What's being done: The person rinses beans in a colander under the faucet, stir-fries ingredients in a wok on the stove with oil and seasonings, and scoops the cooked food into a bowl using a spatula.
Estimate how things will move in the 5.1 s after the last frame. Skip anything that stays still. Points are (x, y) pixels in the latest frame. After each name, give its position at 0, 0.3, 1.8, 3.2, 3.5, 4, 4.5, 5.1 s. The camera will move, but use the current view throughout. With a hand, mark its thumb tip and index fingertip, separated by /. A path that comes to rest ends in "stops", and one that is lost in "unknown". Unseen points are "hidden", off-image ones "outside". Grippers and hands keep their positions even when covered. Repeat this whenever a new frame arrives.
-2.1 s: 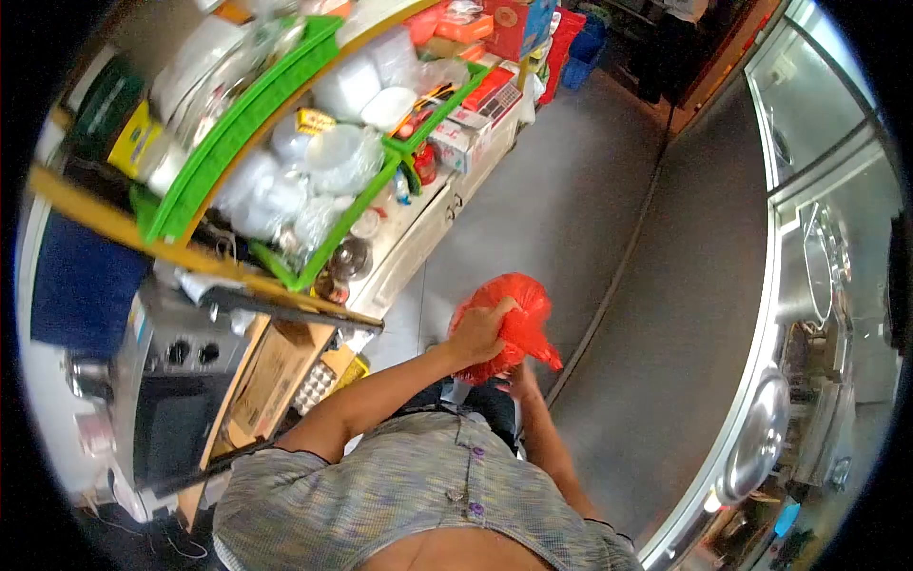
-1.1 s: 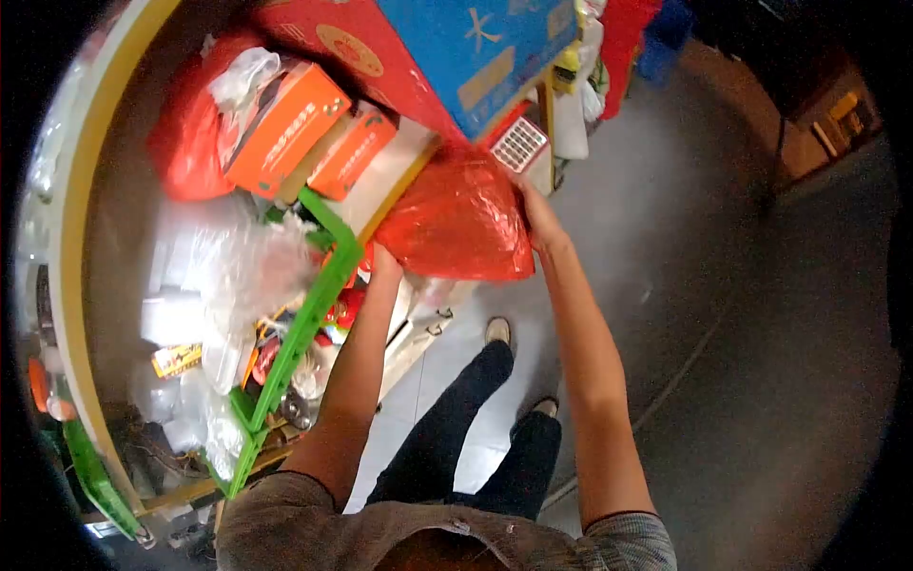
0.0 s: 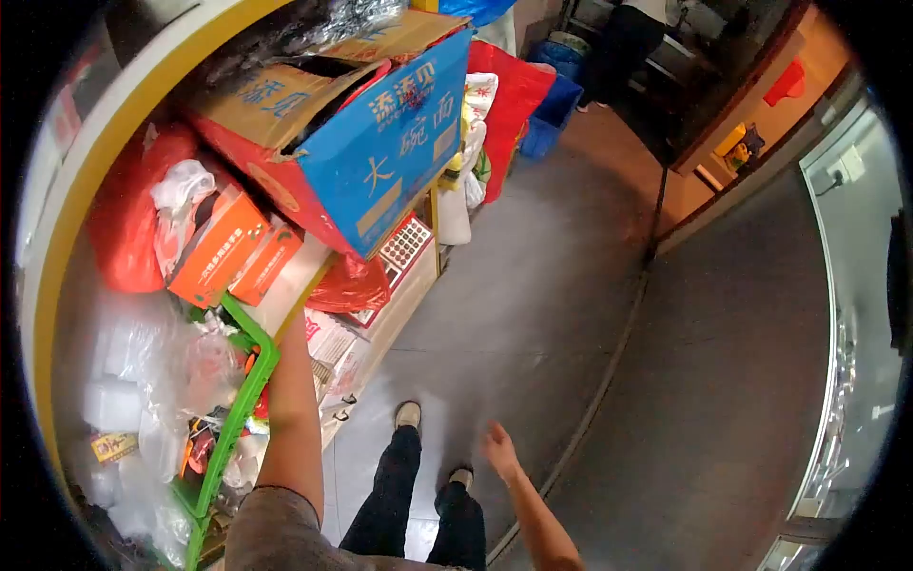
red plastic bag: (349, 285) (347, 272) (360, 301) hidden hidden hidden hidden hidden
left hand: (267, 272)/(277, 268) (271, 266)/(280, 263) (498, 517)/(498, 518) unknown
right hand: (479, 432)/(481, 420) (376, 285)/(391, 266) outside unknown

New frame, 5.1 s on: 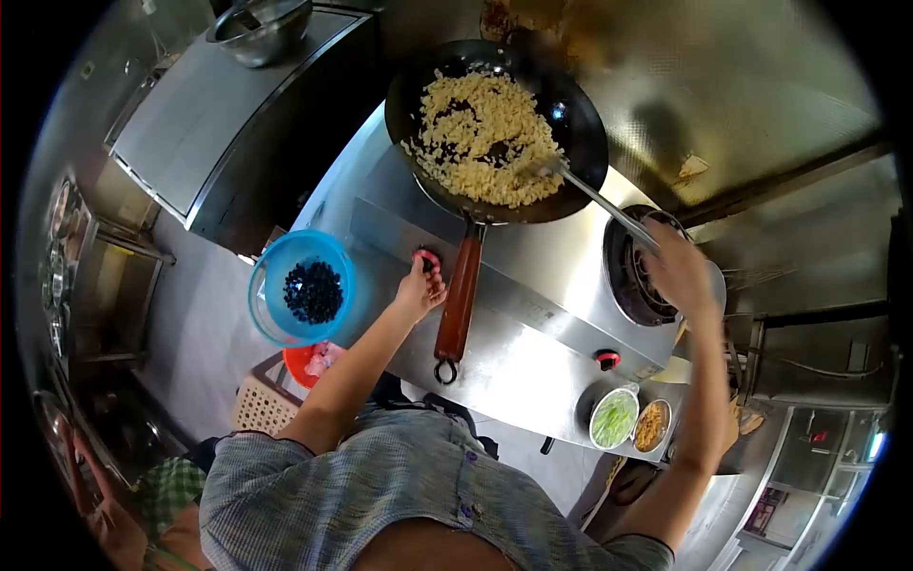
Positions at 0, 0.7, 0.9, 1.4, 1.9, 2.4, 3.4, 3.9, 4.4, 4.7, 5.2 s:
blue plastic colander: (302, 288) (302, 288) (302, 288) (302, 288) (302, 288) (306, 287) (289, 170) (544, 111) (559, 135) (254, 199) (341, 296)
long metal spatula: (592, 196) (629, 139) (542, 126) (532, 85) (537, 147) (542, 132) (566, 147) (569, 176) (572, 203) stops
left hand: (426, 259)/(437, 273) (359, 325)/(370, 335) (419, 275)/(427, 291) (379, 297)/(390, 304) (343, 302)/(355, 308) (260, 317)/(253, 314) (228, 252)/(230, 230) (431, 154)/(434, 131) (388, 185)/(398, 157) (258, 282)/(241, 267) (318, 345)/(315, 334)
right hand: (653, 255)/(648, 225) (692, 140)/(704, 141) (581, 157)/(601, 158) (586, 94)/(592, 86) (584, 156)/(605, 168) (578, 153)/(595, 154) (631, 181)/(631, 164) (616, 246)/(612, 229) (702, 321)/(718, 308) (709, 455)/(713, 455) (682, 361)/(694, 364)

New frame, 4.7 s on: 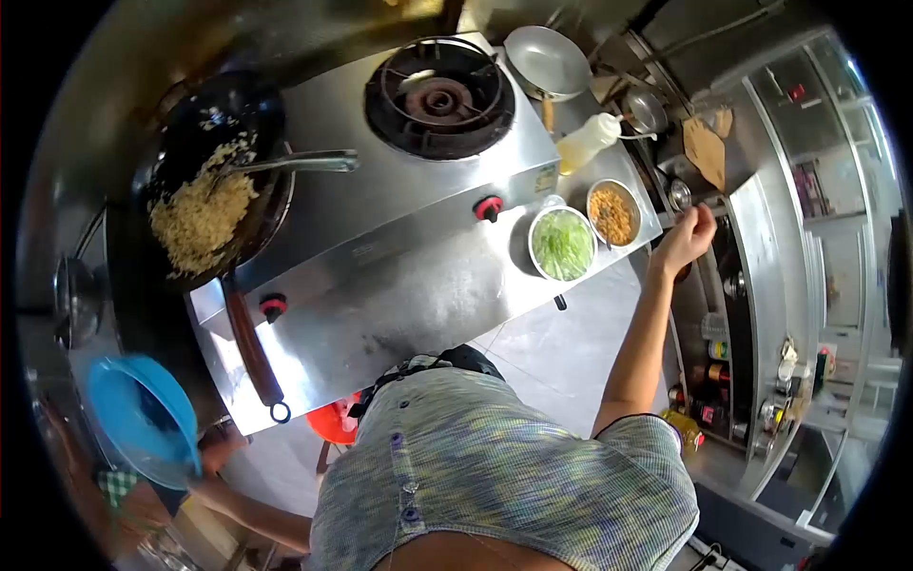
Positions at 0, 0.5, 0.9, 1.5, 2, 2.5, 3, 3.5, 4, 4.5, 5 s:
blue plastic colander: (146, 420) (265, 388) (262, 389) (262, 389) (262, 389) (262, 389) (262, 389) (265, 390) (301, 492) (330, 558) (244, 529)
oil squeeze bottle: (588, 143) (590, 137) (536, 19) (199, 74) (198, 69) (244, 67) (468, 193) (426, 269) stops
left hand: (197, 452)/(186, 454) (292, 431)/(287, 424) (267, 474)/(269, 471) (250, 481)/(245, 479) (224, 454)/(220, 450) (226, 381)/(230, 371) (256, 387)/(264, 378) (279, 429)/(281, 422) (321, 541)/(311, 530) outside outside
right hand: (687, 207)/(693, 202) (575, 135)/(593, 126) (531, 36)/outside (179, 119)/(177, 119) (176, 117)/(177, 116) (226, 95)/(216, 89) (442, 197)/(461, 149) (434, 294)/(446, 264) (301, 459)/(302, 453) (320, 556)/(317, 550) (244, 541)/(240, 537)

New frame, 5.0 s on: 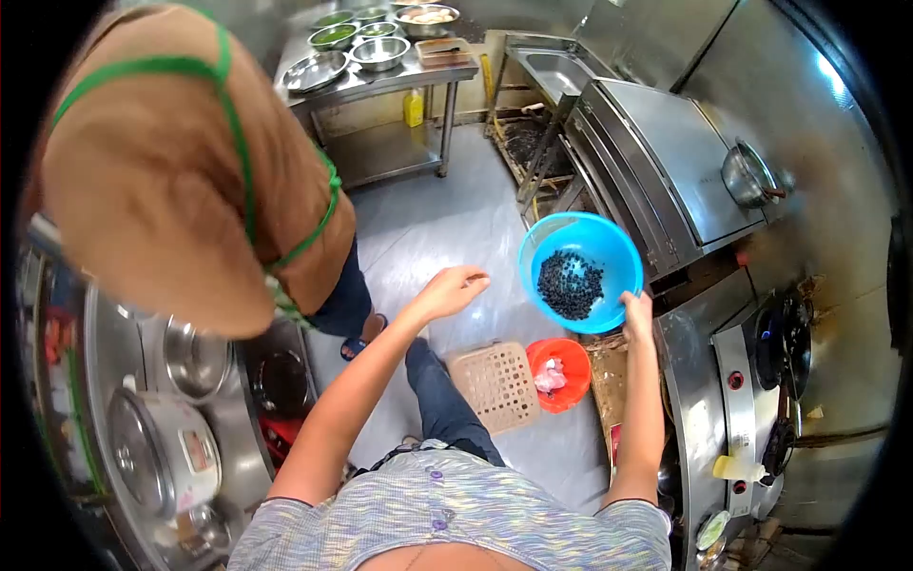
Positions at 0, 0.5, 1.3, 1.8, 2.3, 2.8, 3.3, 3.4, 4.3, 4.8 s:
blue plastic colander: (581, 271) (650, 85) (579, 73) (567, 60) (575, 69) (573, 71) (572, 65) (571, 66) (602, 70) (604, 64)
chrome faucet lever: hidden (562, 4) (569, 43) (568, 48) (568, 48) (568, 48) (568, 48) (567, 46) (575, 42) (575, 42)
left hand: (484, 279)/(481, 273) (531, 67)/(527, 72) (564, 52)/(568, 50) (578, 68)/(581, 67) (571, 73)/(570, 73) (580, 65)/(579, 69) (569, 49)/(568, 53) (567, 47)/(563, 50) (572, 68)/(579, 70) (579, 62)/(587, 64)
right hand: (625, 293)/(625, 288) (671, 82)/(670, 92) (596, 72)/(596, 75) (585, 61)/(586, 65) (589, 72)/(589, 75) (587, 74)/(586, 76) (589, 67)/(588, 68) (588, 68)/(588, 70) (615, 55)/(618, 59) (617, 46)/(620, 48)

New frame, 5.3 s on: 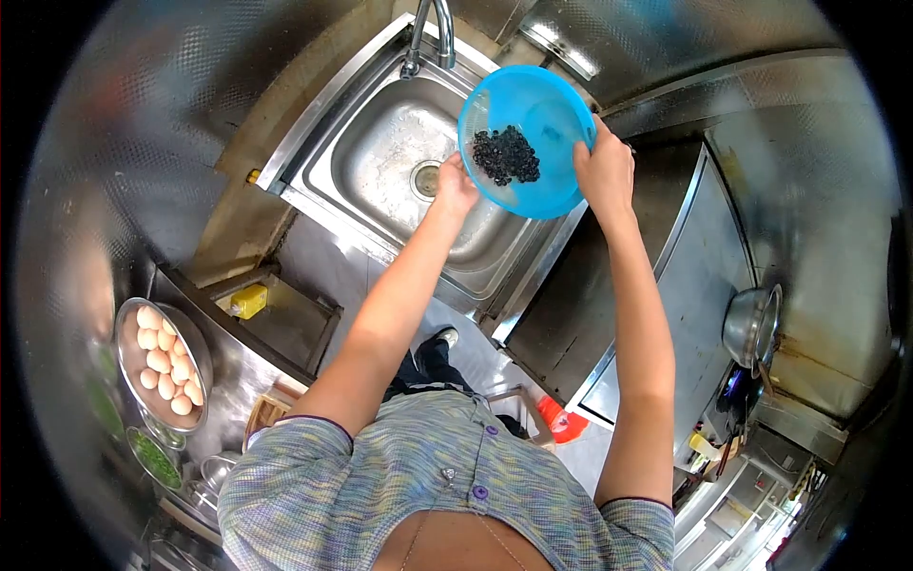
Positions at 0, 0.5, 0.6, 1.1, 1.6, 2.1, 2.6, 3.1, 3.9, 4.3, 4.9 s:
blue plastic colander: (526, 141) (519, 138) (518, 138) (514, 148) (490, 155) (578, 213) (642, 504) (549, 541) (579, 553) (627, 522) (665, 459)
chrome faucet lever: (409, 69) (409, 69) (409, 69) (409, 69) (411, 66) (490, 84) hidden hidden hidden hidden hidden
handful of black beans: hidden hidden hidden hidden hidden hidden (625, 488) (531, 539) (573, 556) (627, 529) (684, 483)
left hand: (462, 151)/(479, 144) (463, 146)/(477, 140) (463, 147)/(478, 139) (440, 140)/(443, 141) (401, 65)/(397, 65) (553, 174)/(551, 163) (614, 493)/(635, 483) (526, 547)/(526, 534) (572, 560)/(570, 560) (628, 531)/(625, 532) (689, 480)/(685, 482)
right hand: (583, 145)/(591, 124) (572, 139)/(585, 110) (569, 140)/(583, 110) (567, 152)/(572, 138) (543, 177)/(540, 174) (630, 252)/(625, 245) (638, 525)/(639, 518) (535, 559)/(533, 556) (567, 566)/(566, 565) (619, 535)/(619, 534) (670, 470)/(670, 466)

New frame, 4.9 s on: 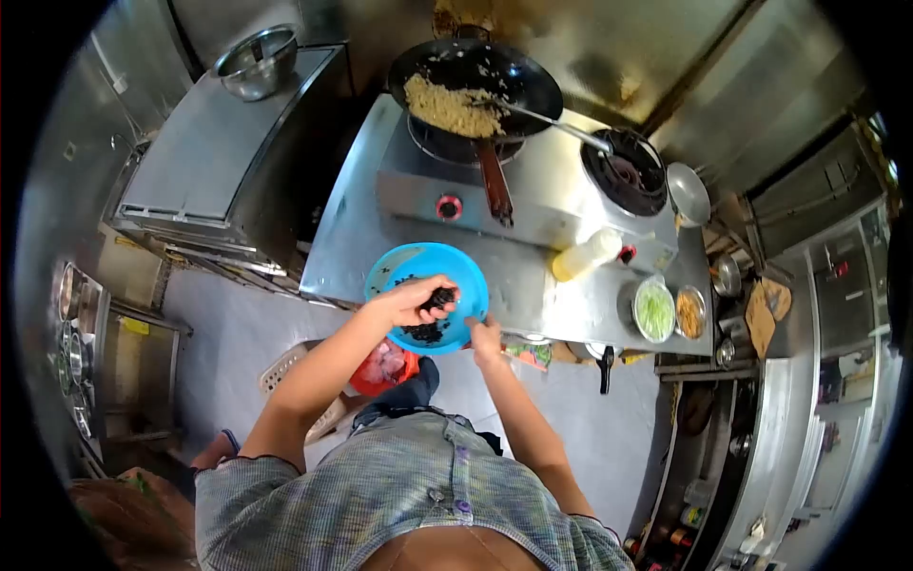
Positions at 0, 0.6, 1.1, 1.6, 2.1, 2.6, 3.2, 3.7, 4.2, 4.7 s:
blue plastic colander: (427, 297) (411, 254) stops
long metal spatula: (545, 121) (536, 98) (555, 109) (530, 93) (530, 98) (518, 86) (504, 99) (549, 78) (509, 70) (526, 75)
handful of black beans: (439, 298) (445, 36) (455, 60) hidden hidden hidden hidden hidden hidden hidden
left hand: (452, 283)/(452, 297) (456, 29)/(456, 32) (467, 42)/(462, 36) (404, 227)/(400, 223) (409, 271)/(395, 249) (422, 281)/(404, 252) (415, 279)/(412, 274) (405, 222)/(405, 228) (426, 65)/(426, 73) (410, 43)/(412, 46)
right hand: (468, 318)/(470, 311) (577, 136)/(586, 121) (605, 126)/(598, 115) (569, 100)/(571, 96) (572, 89)/(579, 88) (556, 96)/(564, 92) (545, 104)/(552, 104) (596, 75)/(596, 67) (562, 71)/(565, 67) (567, 72)/(580, 69)

